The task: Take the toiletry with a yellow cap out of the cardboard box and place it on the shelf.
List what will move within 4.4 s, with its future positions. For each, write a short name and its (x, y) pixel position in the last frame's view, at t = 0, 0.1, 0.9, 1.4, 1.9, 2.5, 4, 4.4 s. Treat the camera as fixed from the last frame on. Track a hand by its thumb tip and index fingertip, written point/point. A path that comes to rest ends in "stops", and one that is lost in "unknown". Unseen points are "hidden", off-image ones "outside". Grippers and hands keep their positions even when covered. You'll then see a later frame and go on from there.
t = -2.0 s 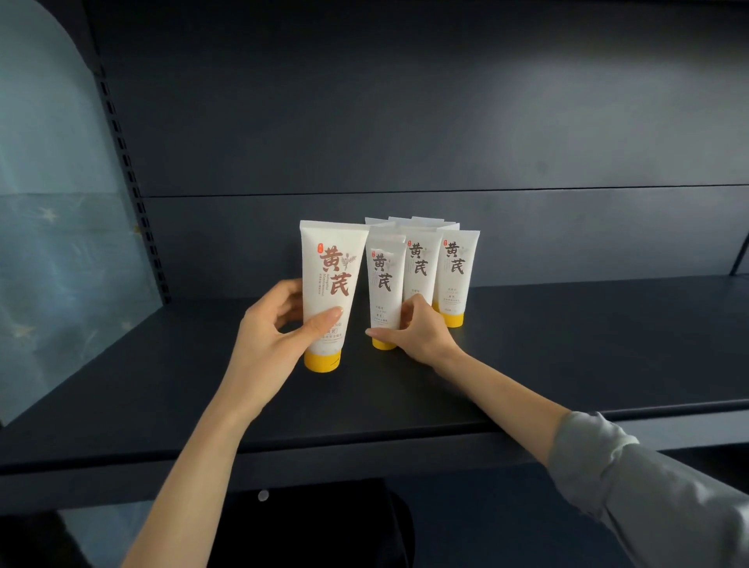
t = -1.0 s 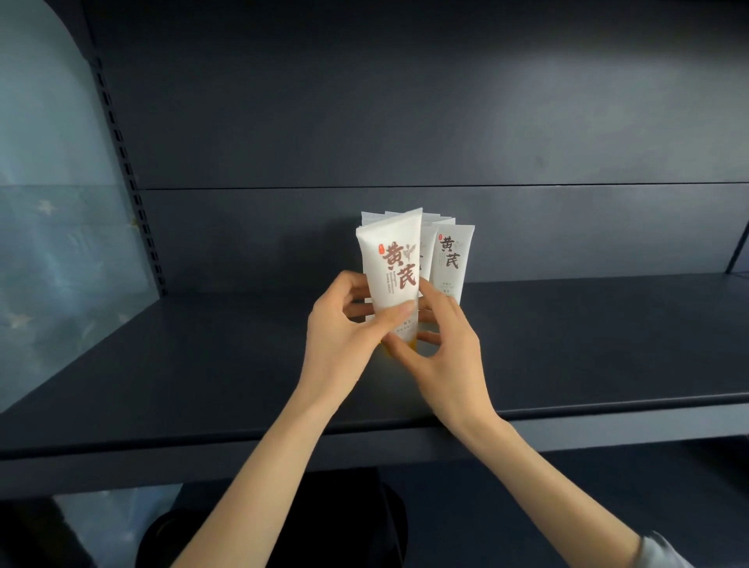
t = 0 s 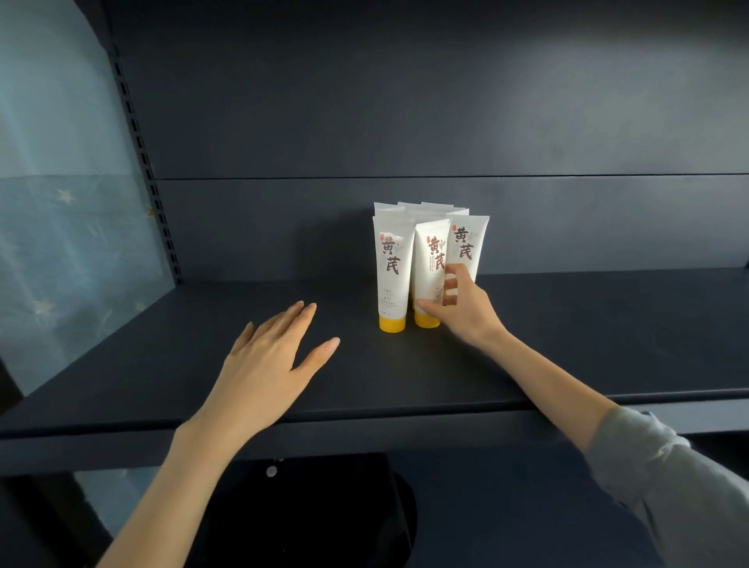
left hand: (332, 340)/(313, 294) (330, 341)/(311, 294) (324, 380)/(308, 317) (470, 445)/(422, 353) outside/(651, 511) outside outside outside
right hand: (417, 299)/(437, 269) (418, 300)/(438, 273) (525, 376)/(551, 315) outside outside outside outside outside

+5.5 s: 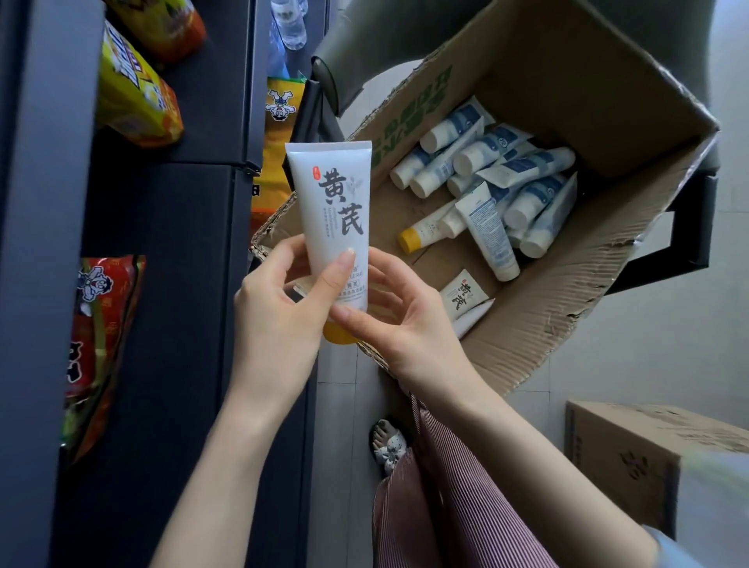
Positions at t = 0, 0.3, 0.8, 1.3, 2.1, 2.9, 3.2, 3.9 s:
white tube with yellow cap: (335, 234) (293, 230) (317, 222) (300, 212) (252, 247) hidden hidden hidden
white tube with yellow cap: (428, 228) (428, 228) (428, 228) (426, 227) (383, 272) (405, 336) hidden hidden
left hand: (352, 254)/(340, 233) (309, 240)/(306, 230) (329, 247)/(325, 229) (313, 239)/(308, 219) (277, 259)/(271, 250) unknown
right hand: (330, 308)/(342, 250) (356, 285)/(360, 258) (406, 228)/(430, 250) (398, 225)/(418, 247) (373, 286)/(395, 272) (378, 385)/(410, 311) unknown

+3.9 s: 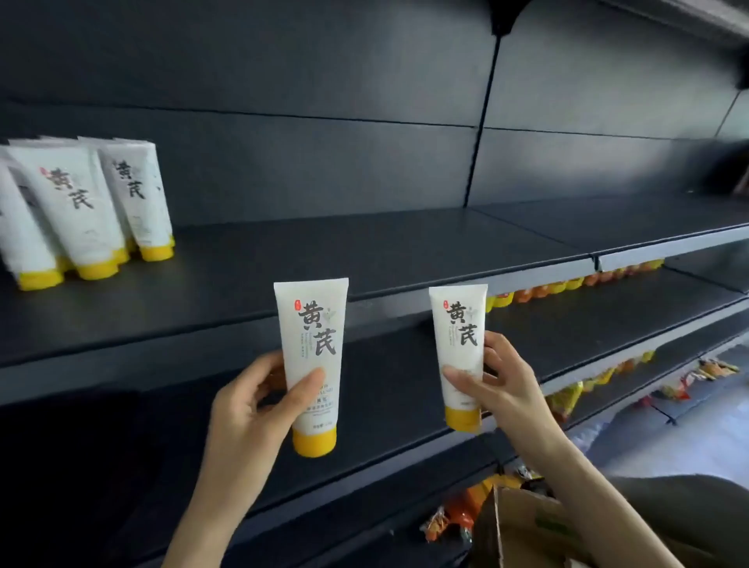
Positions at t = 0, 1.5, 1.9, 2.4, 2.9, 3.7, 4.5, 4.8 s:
white tube with yellow cap: (312, 363) outside outside outside outside outside outside outside
white tube with yellow cap: (460, 355) (132, 215) (138, 213) stops
left hand: (323, 381)/(319, 351) outside outside outside outside outside outside outside
right hand: (449, 375)/(456, 337) (124, 233)/(154, 209) (132, 230)/(160, 203) (143, 230)/(169, 209) (38, 184)/(64, 176) outside/(7, 221) outside/(42, 237) (81, 263)/(136, 219)

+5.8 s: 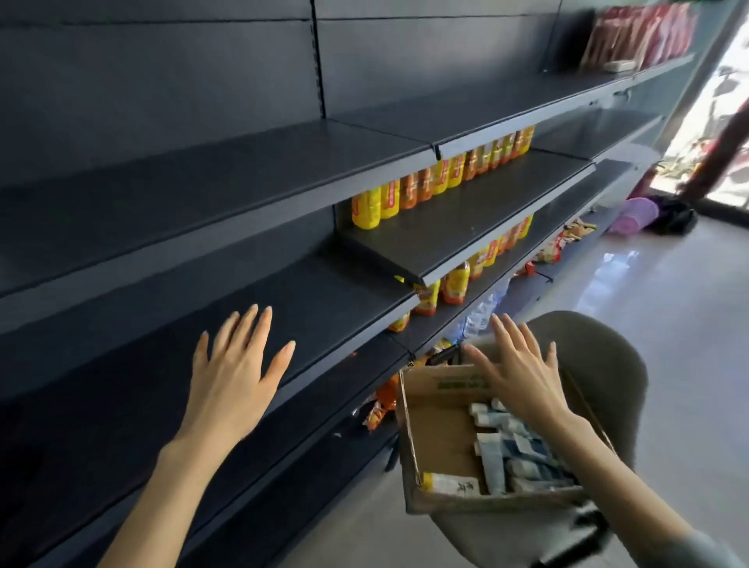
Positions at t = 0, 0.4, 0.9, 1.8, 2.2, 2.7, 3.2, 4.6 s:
white tube with yellow cap: (451, 484) (451, 484) (451, 484) (455, 472) (445, 435) (448, 397) (429, 370) (406, 347)
white tube with yellow cap: hidden (453, 499) (453, 499) (453, 499) (453, 499) (453, 499) (448, 485) (441, 406)
left hand: (290, 347)/(266, 305) (374, 324)/(366, 300) (417, 351)/(420, 335) (439, 391)/(439, 381) (444, 388)/(441, 383) (449, 401)/(451, 395) (431, 372)/(434, 369) (409, 352)/(414, 350)
right hand: (469, 347)/(493, 309) (501, 383)/(530, 375) (471, 414)/(496, 427) (432, 474)/(456, 487) (425, 431)/(447, 443) (426, 406)/(449, 405) (441, 460)/(448, 484) (435, 399)/(443, 399)

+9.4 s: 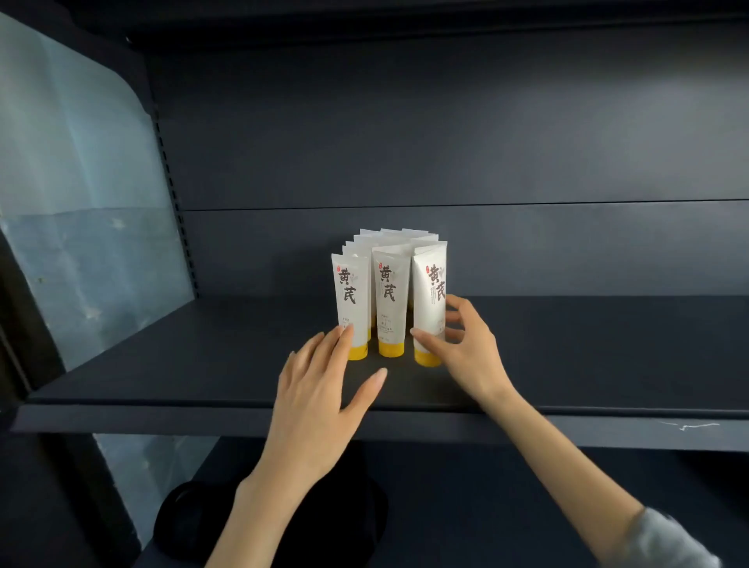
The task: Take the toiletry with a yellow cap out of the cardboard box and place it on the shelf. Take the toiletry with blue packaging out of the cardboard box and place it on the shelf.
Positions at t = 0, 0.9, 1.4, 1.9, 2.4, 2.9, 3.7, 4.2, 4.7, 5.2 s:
left hand: (380, 372)/(353, 319) (339, 403)/(319, 346) (393, 441)/(369, 378) (511, 564)/(469, 478) outside outside outside outside outside outside
right hand: (412, 329)/(433, 294) (429, 321)/(452, 298) (559, 428)/(596, 373) outside outside outside outside outside outside outside

